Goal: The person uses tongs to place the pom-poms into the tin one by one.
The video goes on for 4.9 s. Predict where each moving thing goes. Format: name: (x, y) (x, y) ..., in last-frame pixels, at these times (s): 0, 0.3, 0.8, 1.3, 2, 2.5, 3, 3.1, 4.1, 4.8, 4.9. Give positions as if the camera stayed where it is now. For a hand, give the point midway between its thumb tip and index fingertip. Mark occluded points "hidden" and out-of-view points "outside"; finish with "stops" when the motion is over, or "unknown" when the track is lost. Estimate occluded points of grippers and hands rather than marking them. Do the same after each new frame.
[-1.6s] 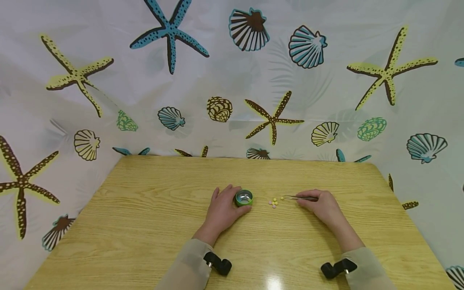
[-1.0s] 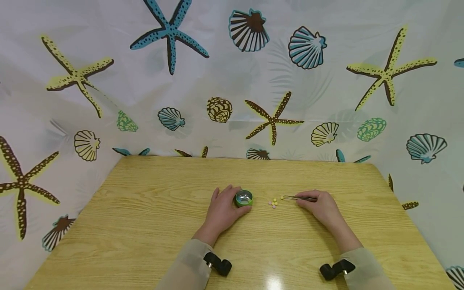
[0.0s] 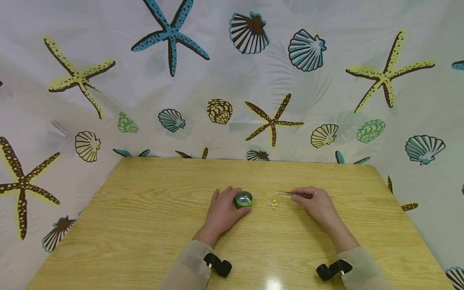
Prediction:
metal tweezers: (294, 194) (285, 191) (269, 192) (263, 194) (268, 195) (283, 195) (294, 197) (294, 197) (293, 200) stops
yellow pom-pom: (276, 193) (267, 190) (251, 191) (245, 195) hidden hidden hidden hidden hidden hidden hidden
right hand: (273, 188) (265, 187) (250, 188) (245, 190) (249, 190) (262, 189) (271, 191) stops

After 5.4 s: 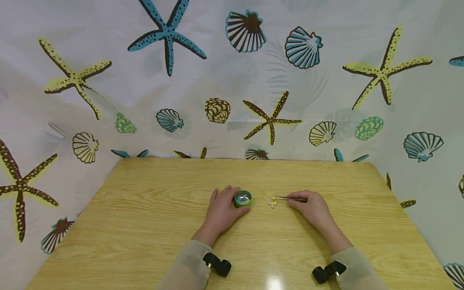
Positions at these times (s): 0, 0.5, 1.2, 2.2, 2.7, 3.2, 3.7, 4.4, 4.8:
metal tweezers: (291, 198) (288, 192) (271, 189) (263, 193) (266, 192) (278, 191) (290, 194) (296, 200) (294, 202)
yellow pom-pom: (273, 198) (271, 190) (253, 188) (243, 198) hidden hidden hidden hidden hidden
right hand: (270, 193) (268, 187) (252, 185) (245, 188) (247, 187) (258, 186) (268, 188) (272, 194) (272, 197)

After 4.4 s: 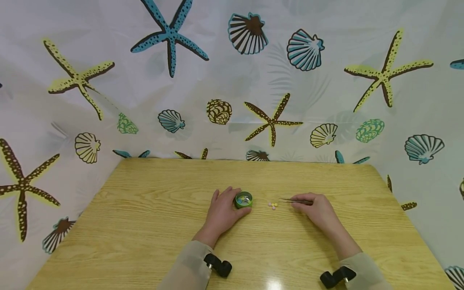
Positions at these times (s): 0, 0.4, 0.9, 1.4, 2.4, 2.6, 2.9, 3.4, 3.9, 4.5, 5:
metal tweezers: (297, 201) (294, 204) (293, 204) (293, 203) (289, 202) (288, 203) (286, 203) (289, 204) (290, 201) (288, 195) (274, 190)
yellow pom-pom: (276, 205) (276, 205) (274, 205) (273, 205) (270, 205) (269, 205) (268, 204) (269, 203) (270, 200) (269, 193) (254, 189)
right hand: (273, 196) (273, 198) (272, 198) (271, 197) (267, 197) (267, 197) (266, 198) (267, 198) (269, 196) (268, 190) (255, 186)

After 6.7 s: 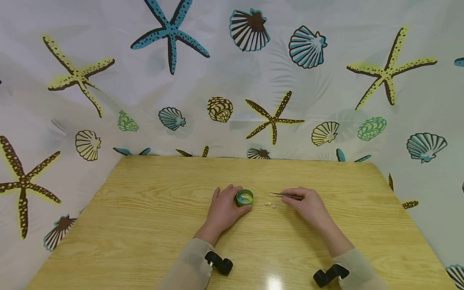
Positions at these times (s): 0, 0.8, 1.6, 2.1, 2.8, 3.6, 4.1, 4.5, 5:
metal tweezers: (286, 196) (297, 202) (293, 204) (292, 204) (292, 205) (294, 198) (289, 192) (277, 188) (267, 190)
pink pom-pom: (274, 207) (274, 207) (274, 207) (273, 206) (273, 205) (274, 196) (269, 190) (258, 187) (248, 190)
right hand: (264, 190) (272, 197) (272, 198) (271, 199) (271, 199) (273, 192) (268, 187) (258, 184) (249, 185)

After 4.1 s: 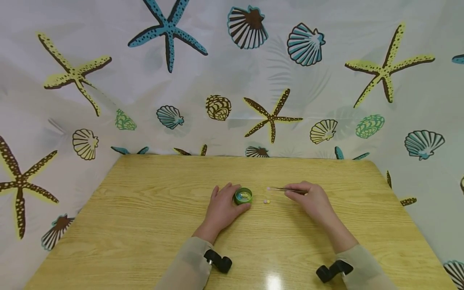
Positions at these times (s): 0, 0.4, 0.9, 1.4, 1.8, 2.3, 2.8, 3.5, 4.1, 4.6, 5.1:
metal tweezers: (288, 190) (276, 186) (266, 188) (263, 190) (264, 190) (273, 191) (284, 193) (289, 197) (287, 199) stops
pink pom-pom: (268, 188) (256, 186) (247, 188) (245, 190) hidden hidden hidden hidden hidden hidden hidden
right hand: (267, 185) (257, 183) (248, 184) (246, 186) (246, 186) (254, 186) (263, 188) (267, 192) stops

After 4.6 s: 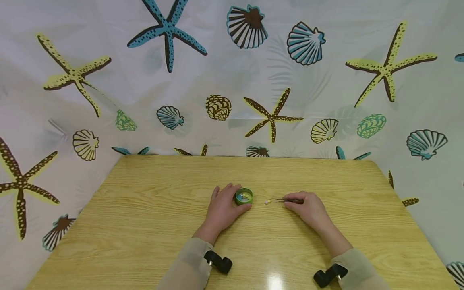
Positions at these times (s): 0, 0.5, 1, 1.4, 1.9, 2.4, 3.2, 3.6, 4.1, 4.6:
metal tweezers: (286, 201) (287, 201) (289, 196) (291, 193) (287, 188) (277, 186) (266, 188) (263, 190) (263, 192) (267, 189)
yellow pom-pom: (268, 201) (269, 201) (270, 196) (272, 191) (268, 186) (259, 185) (248, 187) (246, 190) (245, 196) hidden
right hand: (266, 195) (267, 195) (269, 192) (270, 188) (266, 183) (258, 182) (248, 183) stops

